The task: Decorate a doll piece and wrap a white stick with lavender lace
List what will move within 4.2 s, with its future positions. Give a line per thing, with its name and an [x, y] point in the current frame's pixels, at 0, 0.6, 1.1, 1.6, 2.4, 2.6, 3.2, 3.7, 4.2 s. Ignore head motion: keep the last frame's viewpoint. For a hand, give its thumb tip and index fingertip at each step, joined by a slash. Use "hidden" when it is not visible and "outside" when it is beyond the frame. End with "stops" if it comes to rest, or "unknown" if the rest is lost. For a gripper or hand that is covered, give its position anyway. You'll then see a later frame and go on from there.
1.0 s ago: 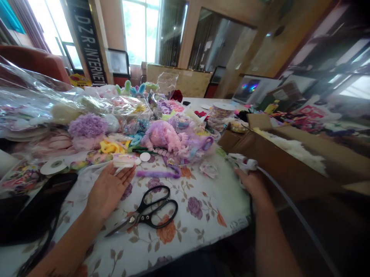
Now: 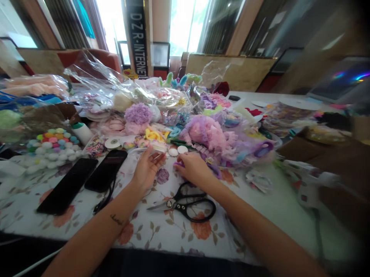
round printed doll piece: [158, 148] [167, 156] [174, 161] [175, 163] [176, 164] [176, 164] [173, 156] [178, 158] [178, 162]
fuzzy lavender lace strip: [213, 168] [200, 172] [193, 166] [191, 168] [192, 171] [193, 172] [189, 166] [189, 167] [182, 172]
left hand: [152, 145]/[155, 149] [168, 154]/[163, 154] [181, 165]/[169, 157] [183, 171]/[168, 157] [183, 173]/[168, 158] [183, 174]/[169, 159] [176, 160]/[167, 152] [173, 158]/[171, 151] [176, 160]/[172, 154]
right hand: [177, 165]/[179, 165] [196, 159]/[199, 164] [194, 161]/[195, 168] [192, 165]/[192, 169] [190, 167]/[190, 170] [190, 167]/[190, 170] [189, 167]/[191, 164] [188, 169]/[188, 166] [185, 176]/[180, 176]

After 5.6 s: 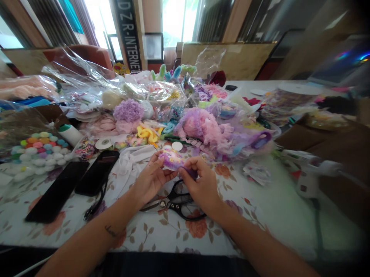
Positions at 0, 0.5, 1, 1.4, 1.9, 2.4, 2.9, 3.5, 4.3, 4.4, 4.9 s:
round printed doll piece: [172, 159] [172, 160] [171, 160] [171, 159] [149, 145] [162, 155] [167, 158] [169, 159] [166, 160] [167, 161] [171, 162]
fuzzy lavender lace strip: [183, 170] [183, 170] [182, 170] [181, 170] [165, 156] [176, 167] [178, 172] [176, 170] [171, 168] [171, 169] [174, 171]
left hand: [165, 157]/[165, 152] [168, 160]/[168, 154] [168, 161]/[166, 155] [175, 168]/[169, 153] [151, 147]/[150, 147] [164, 158]/[165, 152] [166, 162]/[168, 152] [168, 162]/[172, 152] [174, 168]/[170, 158] [174, 170]/[171, 158] [175, 171]/[176, 159]
right hand: [183, 168]/[185, 169] [182, 168]/[187, 168] [179, 169]/[184, 168] [180, 168]/[184, 169] [181, 165]/[184, 165] [175, 169]/[178, 165] [178, 174]/[177, 176] [184, 170]/[182, 176] [175, 169]/[180, 162] [173, 172]/[179, 157] [175, 174]/[176, 160]

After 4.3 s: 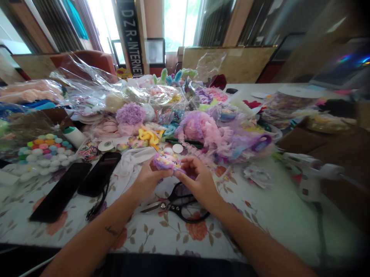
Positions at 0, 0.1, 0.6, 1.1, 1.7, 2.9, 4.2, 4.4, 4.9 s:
round printed doll piece: [167, 162] [168, 162] [172, 163] [174, 164] [176, 164] [173, 169] [176, 166] [176, 165] [174, 169]
fuzzy lavender lace strip: [172, 170] [172, 171] [174, 173] [176, 173] [177, 175] [171, 179] [176, 175] [175, 175] [171, 179]
left hand: [174, 170]/[170, 160] [174, 172]/[171, 160] [175, 172]/[176, 161] [174, 172]/[178, 161] [174, 169]/[172, 158] [165, 159]/[165, 160] [171, 164]/[174, 157] [165, 157]/[171, 157] [164, 158]/[167, 157]
right hand: [176, 171]/[180, 164] [174, 174]/[179, 159] [175, 175]/[177, 162] [177, 177]/[181, 163] [177, 175]/[181, 162] [178, 181]/[181, 167] [176, 176]/[182, 165] [176, 177]/[183, 165] [177, 180]/[181, 166]

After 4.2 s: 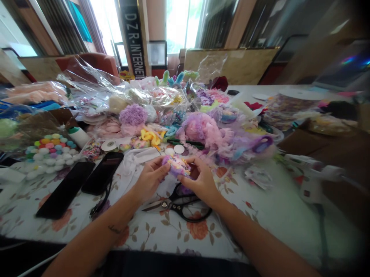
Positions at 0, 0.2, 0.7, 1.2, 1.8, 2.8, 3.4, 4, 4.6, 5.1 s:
white hot glue gun: [312, 174] [312, 174] [312, 174] [312, 174] [312, 174] [312, 173] [290, 193] [208, 192] [204, 190] [207, 190]
round printed doll piece: [177, 165] [177, 165] [175, 168] [171, 158] [160, 155] [168, 155] stops
fuzzy lavender lace strip: [177, 175] [176, 174] [172, 178] [174, 166] [164, 179] [174, 182] [171, 183] [168, 184] stops
left hand: [172, 163]/[175, 157] [166, 157]/[172, 157] [165, 158]/[169, 157] [172, 166]/[169, 152] [160, 154]/[160, 153] [163, 155]/[161, 162] [164, 157]/[162, 163] [167, 160]/[162, 165] stops
right hand: [177, 175]/[183, 165] [177, 176]/[184, 165] [178, 180]/[182, 166] [176, 169]/[179, 157] [166, 192]/[167, 193] [296, 188]/[309, 192] [240, 191]/[238, 197] [192, 199]/[189, 200] [189, 196]/[190, 205] [190, 196]/[191, 205]

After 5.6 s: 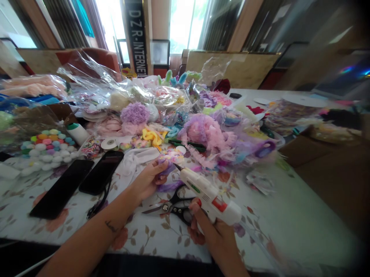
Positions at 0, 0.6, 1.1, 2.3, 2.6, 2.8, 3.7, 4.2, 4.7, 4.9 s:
white hot glue gun: [209, 195] [212, 196] [214, 196] [216, 195] [215, 195] [213, 195] [218, 194] stops
right hand: [192, 201]/[192, 211] [192, 202]/[193, 212] [195, 201]/[194, 213] [197, 198]/[200, 223] [195, 199]/[199, 223] [193, 202]/[198, 225] [198, 199]/[202, 222] [199, 198]/[202, 218] stops

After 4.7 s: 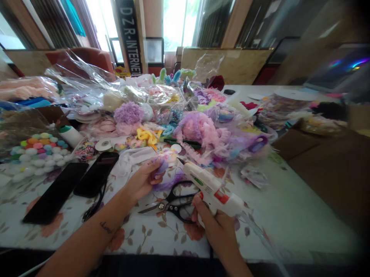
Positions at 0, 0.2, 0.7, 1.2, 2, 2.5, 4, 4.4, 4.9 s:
white hot glue gun: [212, 189] [210, 191] [211, 190] [211, 190] [343, 196] [306, 171] stops
fuzzy lavender lace strip: [166, 185] [166, 185] [166, 185] [166, 185] [170, 185] [170, 184] [174, 167] [180, 164] [185, 166]
left hand: [162, 160]/[159, 167] [161, 160]/[158, 167] [161, 159]/[158, 167] [161, 159]/[158, 167] [159, 158]/[156, 165] [159, 157]/[158, 163] [161, 158]/[160, 153] [161, 158]/[163, 156] [161, 161]/[164, 157]
right hand: [193, 193]/[196, 213] [194, 195]/[196, 212] [193, 194]/[197, 213] [193, 195]/[196, 211] [305, 193]/[301, 198] [293, 174]/[296, 181] [175, 169]/[170, 162] [178, 165]/[177, 162] [180, 163]/[182, 165]

